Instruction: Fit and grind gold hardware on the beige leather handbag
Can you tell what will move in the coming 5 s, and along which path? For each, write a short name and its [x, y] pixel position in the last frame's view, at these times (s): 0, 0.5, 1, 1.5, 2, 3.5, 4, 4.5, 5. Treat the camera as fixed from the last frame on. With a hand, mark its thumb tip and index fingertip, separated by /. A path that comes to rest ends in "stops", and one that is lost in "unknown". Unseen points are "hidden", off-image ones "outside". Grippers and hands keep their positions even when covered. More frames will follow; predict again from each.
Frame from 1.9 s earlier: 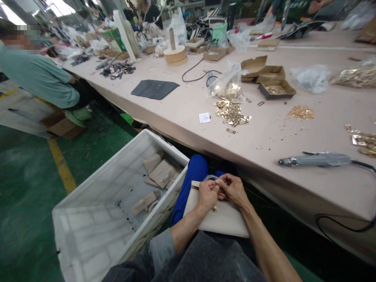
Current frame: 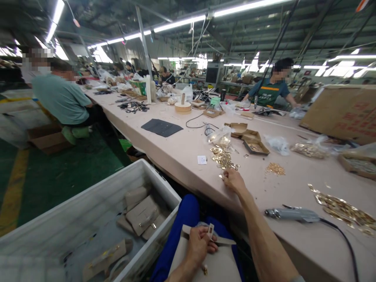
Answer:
beige leather handbag: [206, 260] [208, 265] [210, 270] [212, 275] stops
small gold hardware plate: [222, 177] [224, 178] [226, 171] [217, 222] [215, 232] stops
right hand: [226, 178]/[226, 178] [224, 178]/[225, 179] [227, 175]/[226, 178] [220, 215]/[220, 212] [217, 227]/[215, 225] [217, 227]/[216, 226] [217, 227]/[215, 226] [216, 231]/[214, 226] [216, 230]/[214, 226]

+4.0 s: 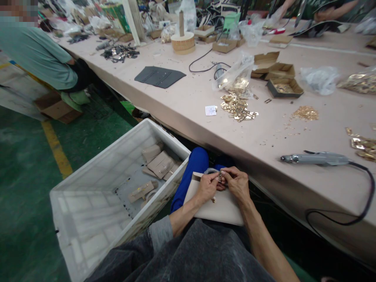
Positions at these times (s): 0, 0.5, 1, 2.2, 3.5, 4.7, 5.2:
beige leather handbag: [216, 202] [217, 202] [217, 202] [216, 202] [219, 197] [219, 192] [219, 191]
grey corded rotary tool: [314, 159] [314, 159] [314, 159] [314, 159] hidden [337, 153] [335, 150]

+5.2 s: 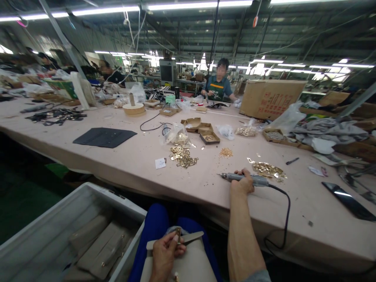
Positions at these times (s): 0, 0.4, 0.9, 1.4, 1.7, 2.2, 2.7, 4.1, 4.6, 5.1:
beige leather handbag: [180, 262] [180, 264] [180, 262] [182, 254] [182, 253] [178, 274] [181, 277] [179, 281] stops
grey corded rotary tool: [244, 179] [245, 180] [245, 180] [246, 181] [246, 183] [241, 190] [217, 213] [196, 221] [195, 221] [191, 221]
left hand: [181, 234]/[181, 233] [180, 234]/[181, 233] [180, 234]/[181, 233] [179, 234]/[180, 233] [178, 235]/[181, 236] [180, 234]/[182, 236] [180, 234]/[183, 238] [181, 237]/[183, 242] stops
right hand: [244, 169]/[249, 175] [244, 171]/[249, 176] [244, 171]/[250, 176] [244, 171]/[249, 176] [244, 173]/[250, 178] [240, 180]/[245, 183] [210, 200]/[217, 203] [180, 219]/[186, 217] [179, 219]/[185, 218] [176, 220]/[182, 220]

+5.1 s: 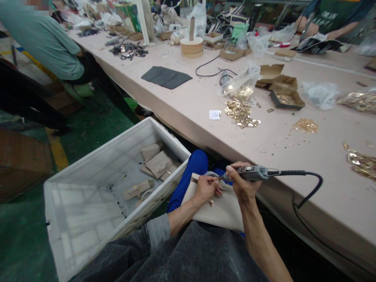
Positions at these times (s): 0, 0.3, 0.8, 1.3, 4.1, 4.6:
grey corded rotary tool: [244, 174] [242, 170] [241, 167] [237, 166] [342, 168] [326, 161]
right hand: [228, 167]/[232, 169] [226, 165]/[230, 166] [226, 158]/[228, 162] [222, 158]/[226, 161] [352, 159]/[358, 163] [334, 150]/[338, 156]

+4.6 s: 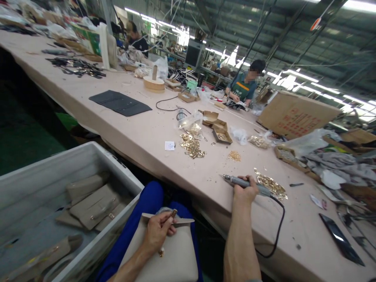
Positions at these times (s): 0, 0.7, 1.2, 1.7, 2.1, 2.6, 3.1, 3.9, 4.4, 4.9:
grey corded rotary tool: [247, 185] [254, 189] [255, 189] [253, 188] [254, 190] [254, 190] [254, 190] [216, 220] [203, 218] [194, 217]
right hand: [250, 177]/[252, 181] [257, 181]/[258, 184] [259, 181]/[260, 186] [257, 181]/[259, 185] [258, 182]/[260, 186] [257, 182]/[260, 187] [257, 182]/[259, 187] [208, 209]/[214, 211] [195, 205]/[197, 208] [179, 209]/[182, 211]

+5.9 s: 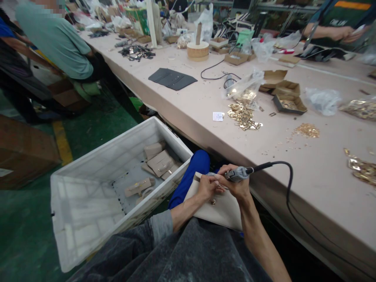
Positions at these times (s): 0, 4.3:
beige leather handbag: [216, 204] outside
grey corded rotary tool: [236, 175] [315, 178]
left hand: [225, 180]/[224, 183] [223, 192]/[219, 188]
right hand: [215, 177]/[219, 177] outside

